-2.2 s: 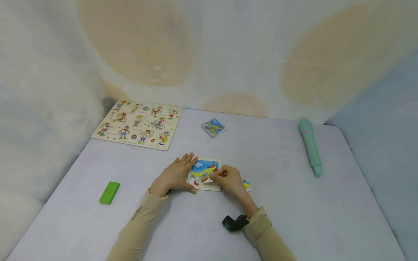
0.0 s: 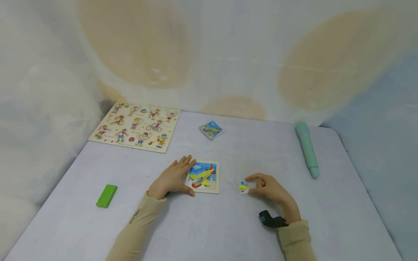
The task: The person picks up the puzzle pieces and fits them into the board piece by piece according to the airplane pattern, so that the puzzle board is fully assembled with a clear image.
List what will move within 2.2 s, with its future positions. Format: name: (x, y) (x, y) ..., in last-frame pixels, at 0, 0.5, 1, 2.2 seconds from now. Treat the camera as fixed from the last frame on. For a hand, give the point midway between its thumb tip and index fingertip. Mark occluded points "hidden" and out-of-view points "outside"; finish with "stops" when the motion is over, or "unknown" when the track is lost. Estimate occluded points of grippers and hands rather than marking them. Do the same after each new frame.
airplane puzzle piece with yellow wing: (244, 187) (248, 189) (242, 181) (213, 186)
right hand: (249, 186) (249, 190) (244, 183) (218, 187)

